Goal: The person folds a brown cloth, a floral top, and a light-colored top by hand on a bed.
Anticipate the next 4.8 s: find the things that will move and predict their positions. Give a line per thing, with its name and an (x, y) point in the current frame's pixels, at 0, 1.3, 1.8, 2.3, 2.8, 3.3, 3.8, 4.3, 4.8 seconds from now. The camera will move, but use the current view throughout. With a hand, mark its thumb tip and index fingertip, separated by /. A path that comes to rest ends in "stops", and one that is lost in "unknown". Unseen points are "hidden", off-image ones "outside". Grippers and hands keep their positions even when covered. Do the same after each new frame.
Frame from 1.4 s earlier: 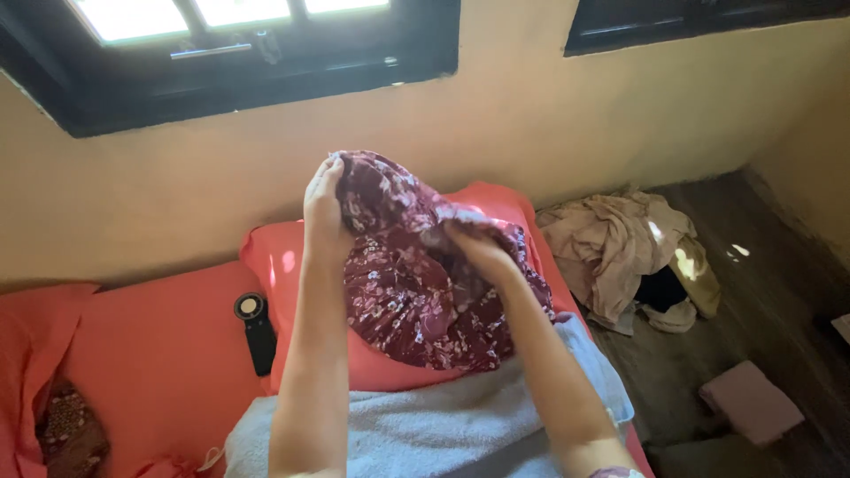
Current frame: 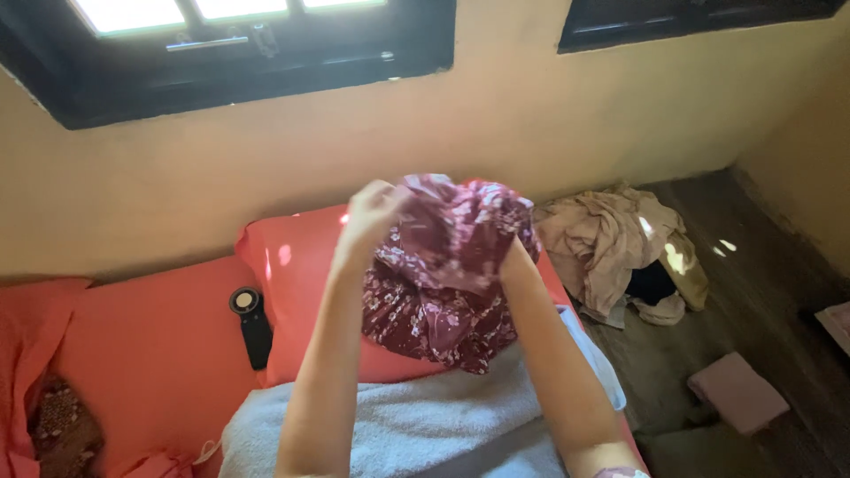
maroon floral top: (449, 268) (435, 283) (436, 272) (458, 291) (447, 279) (444, 286) (429, 167) (423, 189) (421, 208)
left hand: (404, 191)/(403, 196) (409, 215)/(409, 200) (335, 175)/(336, 166) (326, 196)/(335, 204) (355, 204)/(343, 185) (409, 275)/(388, 224) (346, 165)/(321, 115) (278, 191)/(272, 163) (301, 218)/(302, 206)
right hand: (486, 196)/(468, 187) (467, 230)/(469, 184) (525, 205)/(522, 195) (558, 223)/(541, 227) (540, 231)/(541, 217) (504, 299)/(511, 283) (500, 153)/(526, 109) (549, 164)/(558, 150) (541, 223)/(547, 199)

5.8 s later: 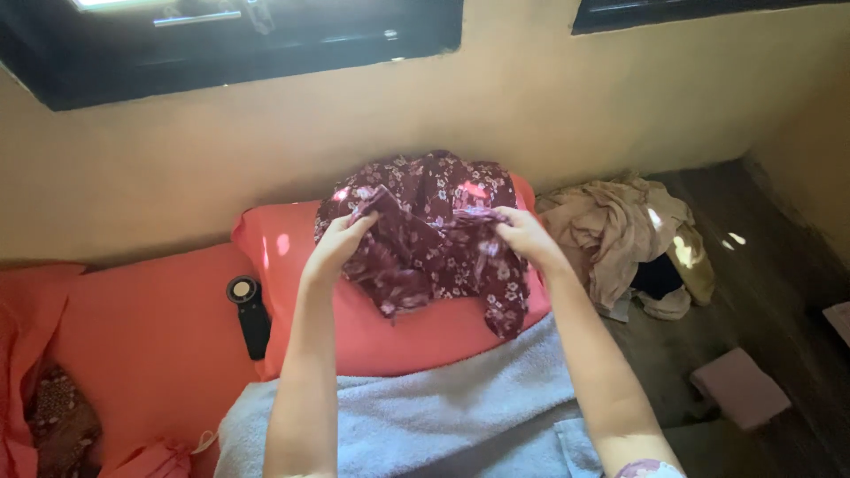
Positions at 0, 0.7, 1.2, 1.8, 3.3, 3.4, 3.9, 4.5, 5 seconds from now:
maroon floral top: (428, 236) (428, 217) (417, 220) (326, 279) (16, 399) (28, 400) (99, 371) stops
left hand: (372, 217)/(376, 227) (417, 247)/(382, 225) (423, 255)/(404, 233) (347, 223)/(354, 212) (200, 364)/(172, 351) (203, 364)/(175, 353) (321, 249)/(311, 233) (587, 277)/(585, 250) (589, 274)/(583, 255)
right hand: (496, 224)/(484, 218) (466, 240)/(491, 212) (474, 240)/(485, 228) (490, 254)/(517, 198) (193, 367)/(173, 354) (197, 368)/(182, 356) (325, 251)/(317, 228) (570, 275)/(592, 262) (594, 271)/(603, 268)

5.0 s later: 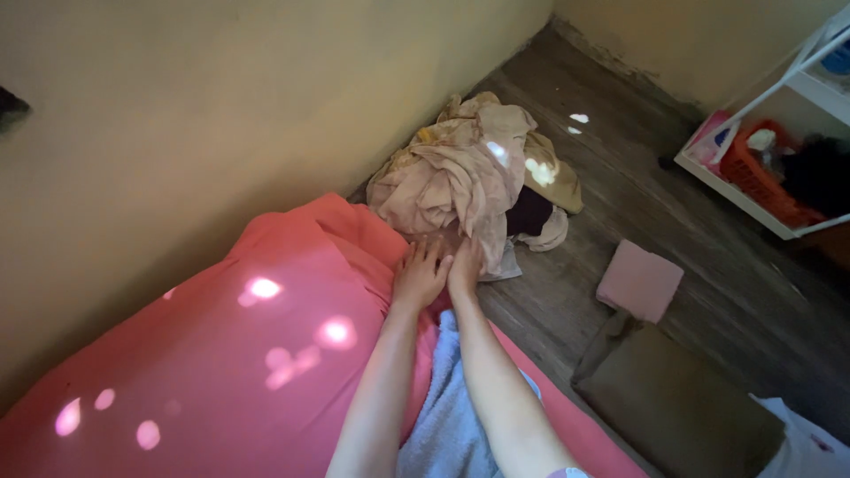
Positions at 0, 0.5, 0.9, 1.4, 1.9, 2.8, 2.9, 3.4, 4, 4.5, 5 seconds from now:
light beige floral garment: (449, 179) (436, 196) (416, 225) (114, 308) (228, 370) (211, 379) (205, 398) (187, 406) (197, 406) stops
left hand: (450, 261)/(437, 237) (417, 264)/(425, 263) (334, 292)/(346, 276) outside (159, 425)/(164, 402) outside/(34, 461) outside/(40, 465) outside/(67, 455) outside/(94, 451) stops
right hand: (461, 241)/(470, 230) (432, 277)/(415, 279) (417, 287)/(437, 263) (327, 317)/(325, 288) outside (260, 370)/(278, 357) (200, 400)/(219, 393) outside/(136, 435) (164, 474)/(153, 439) (177, 468)/(184, 442) (171, 475)/(184, 447)

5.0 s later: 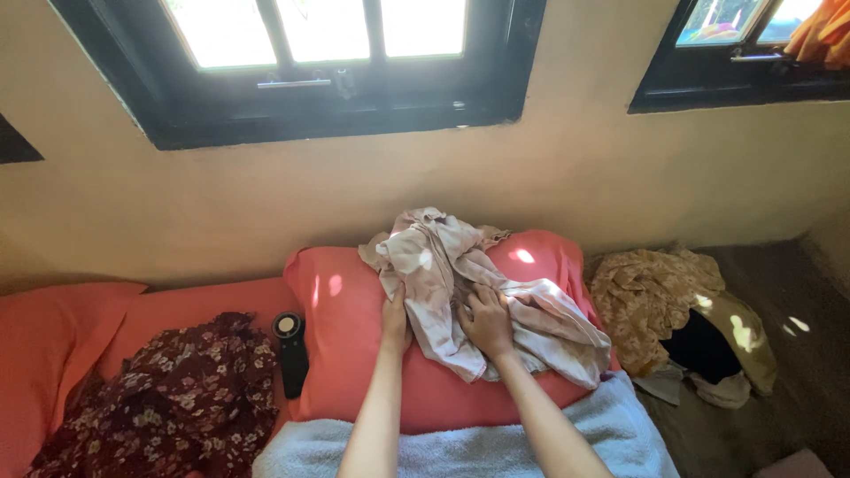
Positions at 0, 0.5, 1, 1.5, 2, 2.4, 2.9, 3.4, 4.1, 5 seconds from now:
left hand: (401, 283)/(412, 278) (423, 287)/(394, 280) (451, 312)/(436, 290) (470, 321)/(471, 317) (436, 311)/(447, 310) (444, 315)/(452, 308) (439, 308)/(448, 308) (444, 314)/(450, 309) (452, 314)/(445, 301) (427, 287)/(434, 278)
right hand: (459, 307)/(469, 300) (463, 306)/(470, 297) (481, 295)/(485, 299) (496, 288)/(484, 294) (461, 321)/(463, 320) (463, 322)/(467, 322) (468, 312)/(469, 318) (469, 311)/(472, 316) (464, 325)/(471, 305) (489, 290)/(487, 266)

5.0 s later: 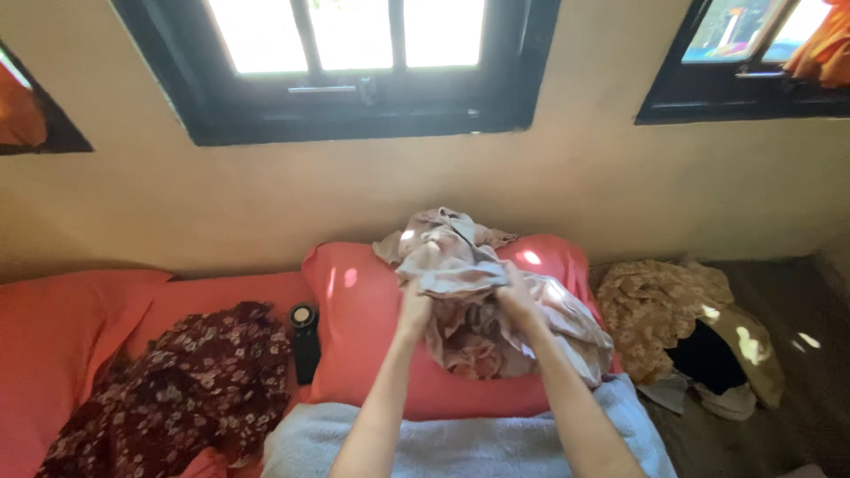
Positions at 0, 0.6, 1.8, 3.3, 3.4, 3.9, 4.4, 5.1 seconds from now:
light beige floral garment: (475, 295) (467, 300) (452, 317) (449, 276) (448, 277) (449, 280) (452, 277) (453, 290)
left hand: (434, 282)/(441, 274) (422, 293)/(428, 283) (376, 307)/(387, 303) (364, 271)/(360, 261) (406, 271)/(395, 264) (400, 296)/(395, 296) (294, 260)/(296, 254) (440, 291)/(429, 274)
right hand: (494, 287)/(493, 264) (470, 288)/(468, 274) (545, 302)/(524, 283) (554, 261)/(555, 249) (506, 267)/(497, 259) (466, 268)/(463, 260) (588, 231)/(576, 232) (473, 288)/(470, 272)

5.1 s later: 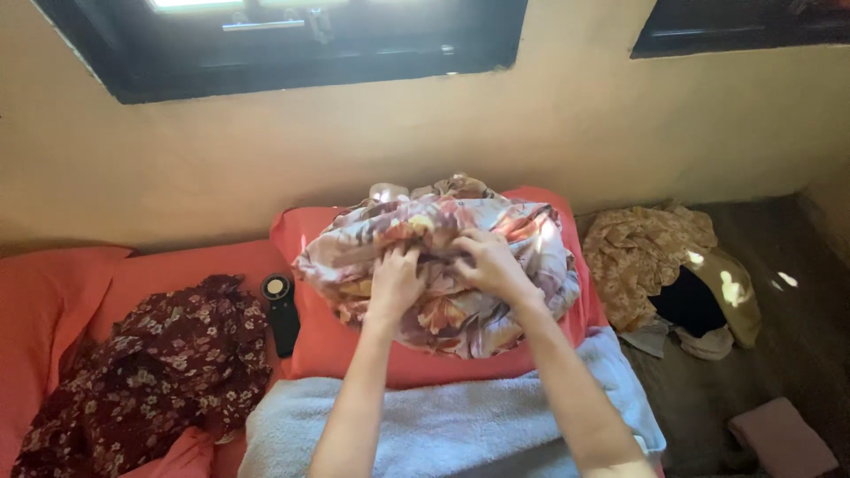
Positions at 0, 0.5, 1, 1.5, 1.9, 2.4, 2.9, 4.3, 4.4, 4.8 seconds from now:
light beige floral garment: (441, 266) (444, 267) (452, 271) (454, 273) (451, 275) (455, 264) (456, 270) (461, 278) (461, 280) (460, 271)
left hand: (428, 266)/(415, 249) (400, 273)/(404, 273) (333, 213)/(334, 208) (363, 224)/(357, 217) (429, 264)/(425, 248) (291, 223)/(297, 219) (392, 246)/(382, 217) (408, 227)/(398, 209) (438, 248)/(438, 237) (438, 289)/(439, 269)
right hand: (462, 262)/(459, 246) (465, 267)/(470, 250) (552, 200)/(553, 199) (517, 217)/(522, 208) (471, 250)/(466, 237) (592, 194)/(578, 194) (533, 234)/(534, 218) (503, 244)/(496, 226) (480, 260)/(477, 244) (531, 221)/(523, 221)

